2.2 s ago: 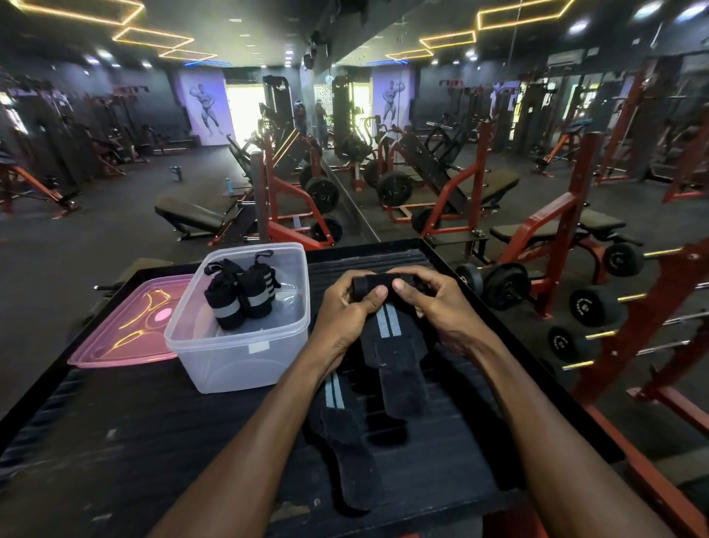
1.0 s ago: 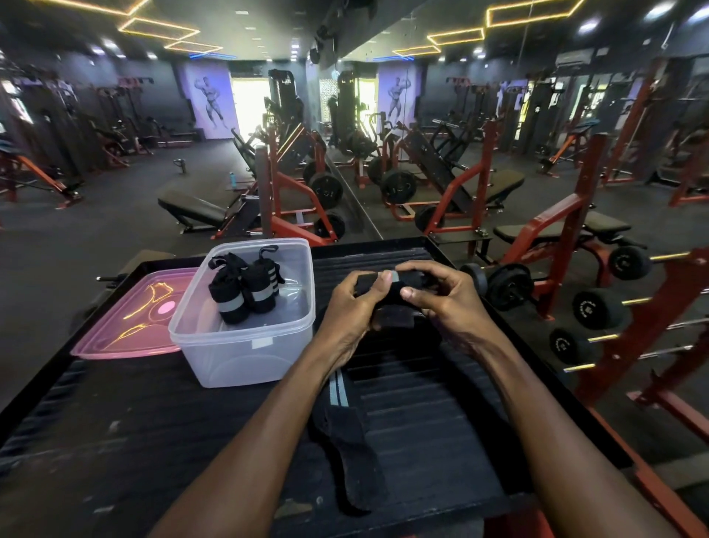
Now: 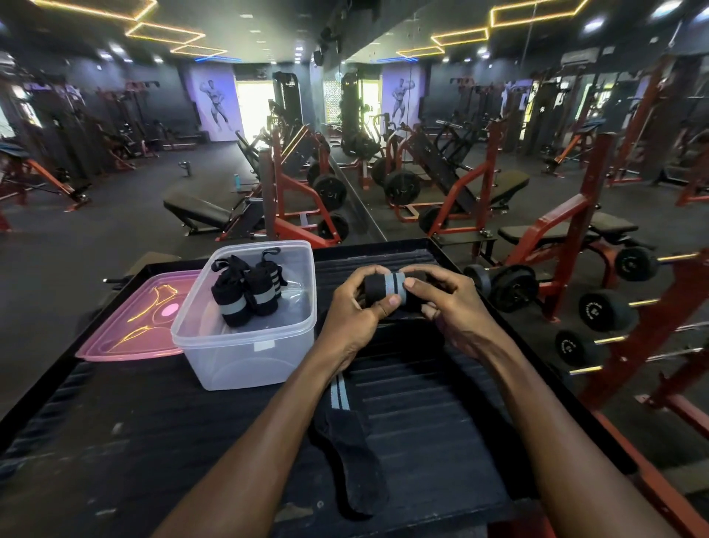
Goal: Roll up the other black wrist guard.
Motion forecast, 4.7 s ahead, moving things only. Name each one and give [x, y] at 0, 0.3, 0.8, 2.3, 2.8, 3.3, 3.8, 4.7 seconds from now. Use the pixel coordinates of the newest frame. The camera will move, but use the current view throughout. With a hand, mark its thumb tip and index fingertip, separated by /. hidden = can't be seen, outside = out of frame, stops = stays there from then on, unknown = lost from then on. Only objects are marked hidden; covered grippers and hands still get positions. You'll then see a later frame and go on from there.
black wrist guard with grey stripes: [394, 288] [396, 287] [398, 285] [439, 339] stops
black wrist guard with grey stripes: [350, 436] [350, 436] [350, 436] [381, 307] [384, 352] stops
left hand: [400, 299]/[393, 275] [398, 294]/[392, 275] [395, 304]/[392, 273] [372, 284]/[377, 294] [388, 304]/[395, 294] [374, 275]/[379, 276] [369, 273]/[373, 274] [371, 284]/[370, 276]
right hand: [407, 283]/[402, 274] [403, 289]/[402, 268] [400, 301]/[403, 279] [443, 279]/[438, 273] [417, 275]/[416, 265] [384, 285]/[384, 284] [378, 282]/[381, 278] [376, 275]/[376, 280]

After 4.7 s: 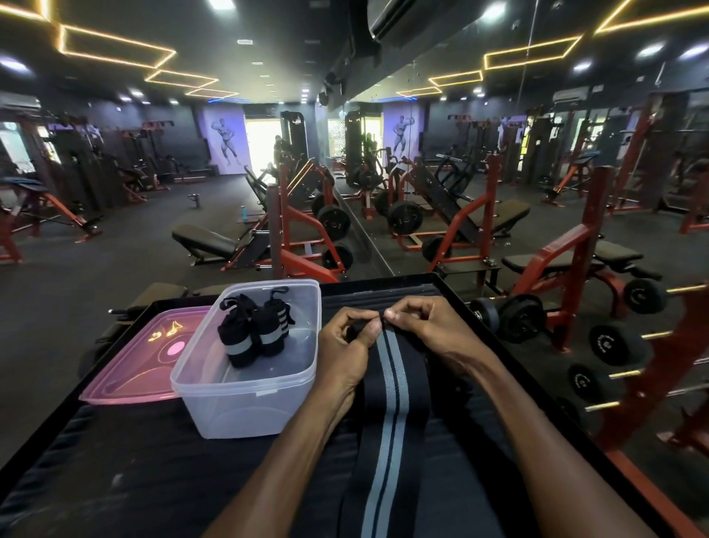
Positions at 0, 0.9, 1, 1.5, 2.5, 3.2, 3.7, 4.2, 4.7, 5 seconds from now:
black wrist guard with grey stripes: [392, 394] [382, 393] [383, 393] [385, 391] [392, 386] [386, 389] [380, 386] [393, 387] [390, 378] [391, 375]
left hand: [380, 325]/[379, 317] [382, 319]/[380, 320] [383, 320]/[382, 318] [382, 315]/[378, 317] [382, 309]/[379, 316] [370, 315]/[368, 307] [364, 321]/[370, 312] [378, 324]/[375, 316] [383, 319]/[380, 322] [383, 324]/[378, 325]
right hand: [385, 316]/[385, 321] [384, 314]/[386, 326] [386, 315]/[385, 324] [388, 316]/[383, 313] [393, 319]/[386, 310] [386, 300]/[372, 318] [386, 311]/[388, 327] [388, 311]/[387, 321] [386, 323]/[385, 326] [384, 322]/[380, 324]

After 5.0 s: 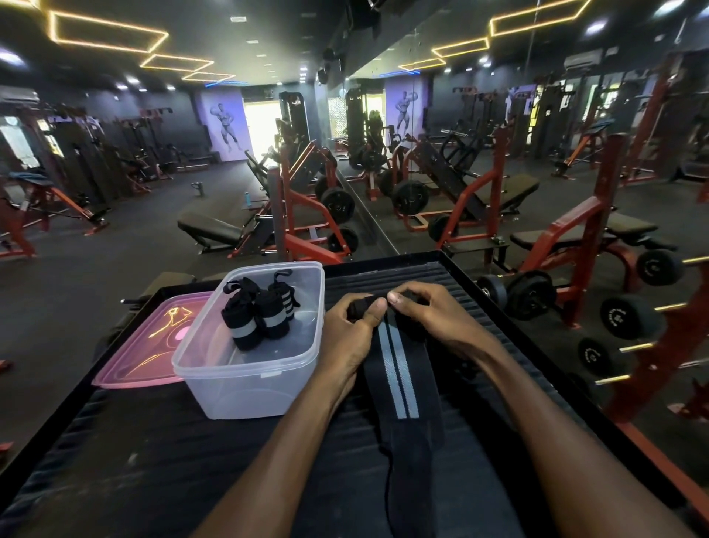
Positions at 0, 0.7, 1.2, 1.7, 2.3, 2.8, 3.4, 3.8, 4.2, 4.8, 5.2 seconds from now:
black wrist guard with grey stripes: [395, 353] [400, 348] [397, 338] [394, 329] [385, 308] [384, 310] [385, 302] stops
right hand: [388, 300]/[384, 302] [396, 298]/[392, 288] [395, 305]/[391, 289] [395, 299]/[391, 288] [389, 293]/[390, 302] [390, 296]/[388, 299] [391, 290]/[390, 296] [394, 296]/[392, 287] stops

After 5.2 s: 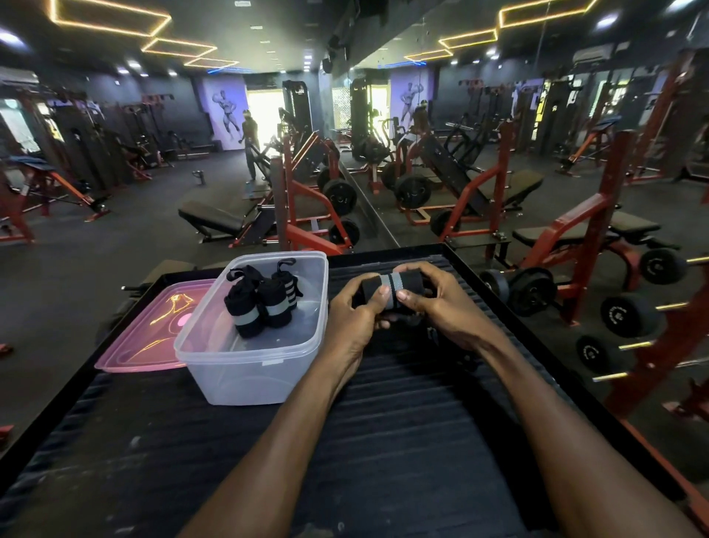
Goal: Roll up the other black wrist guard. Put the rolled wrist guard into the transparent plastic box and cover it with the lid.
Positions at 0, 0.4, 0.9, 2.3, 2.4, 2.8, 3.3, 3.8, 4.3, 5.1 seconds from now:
black wrist guard with grey stripes: hidden hidden hidden [404, 348] [404, 348] [404, 348] [404, 348] [417, 340] [426, 335] [262, 276]
black wrist guard with grey stripes: [392, 289] [395, 289] [395, 288] [270, 252] [225, 271] [193, 307] [191, 309] [186, 324] [181, 341] [181, 341]
transparent plastic box: [255, 332] [255, 332] [255, 332] [255, 332] [255, 332] [255, 337] [268, 340] stops
left hand: [387, 289]/[387, 280] [391, 291]/[379, 286] [393, 302]/[362, 283] [218, 274]/[225, 279] [206, 293]/[213, 298] [199, 315]/[206, 304] [214, 321]/[205, 302] [248, 278]/[254, 283] [306, 287]/[307, 302] [280, 294]/[280, 286]
right hand: [395, 292]/[394, 277] [398, 295]/[398, 280] [396, 309]/[398, 285] [290, 266]/[309, 230] [262, 278]/[277, 243] [230, 329]/[240, 311] [222, 345]/[244, 290] [361, 288]/[369, 286] [424, 339]/[439, 319] [291, 274]/[309, 257]

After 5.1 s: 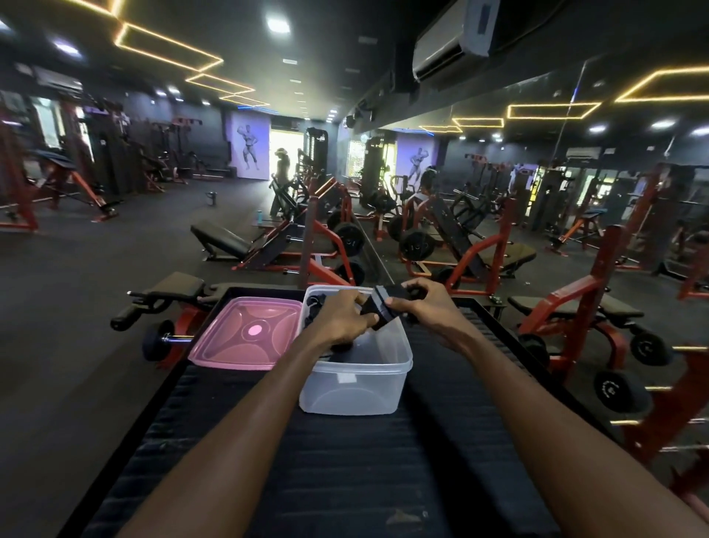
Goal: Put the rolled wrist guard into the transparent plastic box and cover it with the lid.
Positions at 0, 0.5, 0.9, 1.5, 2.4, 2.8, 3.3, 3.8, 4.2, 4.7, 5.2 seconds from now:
black wrist guard with grey stripes: [387, 303] [356, 336] [339, 337] [340, 334] [344, 348] [344, 348] [344, 348] hidden hidden hidden hidden
pink plastic lid: [250, 332] [250, 332] [250, 332] [250, 332] [234, 317] [237, 275] [307, 276] [348, 312] [351, 323] stops
left hand: [375, 319]/[373, 313] [323, 314]/[324, 322] [313, 324]/[316, 313] [302, 316]/[299, 305] [274, 307]/[265, 305] [200, 247]/[190, 255] [247, 268]/[261, 276] [298, 315]/[290, 324] [301, 323]/[293, 329] [306, 332]/[297, 335] [294, 326]/[292, 337]
right hand: [384, 305]/[395, 294] [362, 333]/[364, 326] [342, 343]/[343, 336] [347, 345]/[348, 331] [308, 292]/[307, 299] [306, 286]/[301, 292] [340, 282]/[365, 282] [381, 312]/[397, 308] [385, 324]/[404, 315] [382, 324]/[403, 309] [381, 318]/[401, 313]

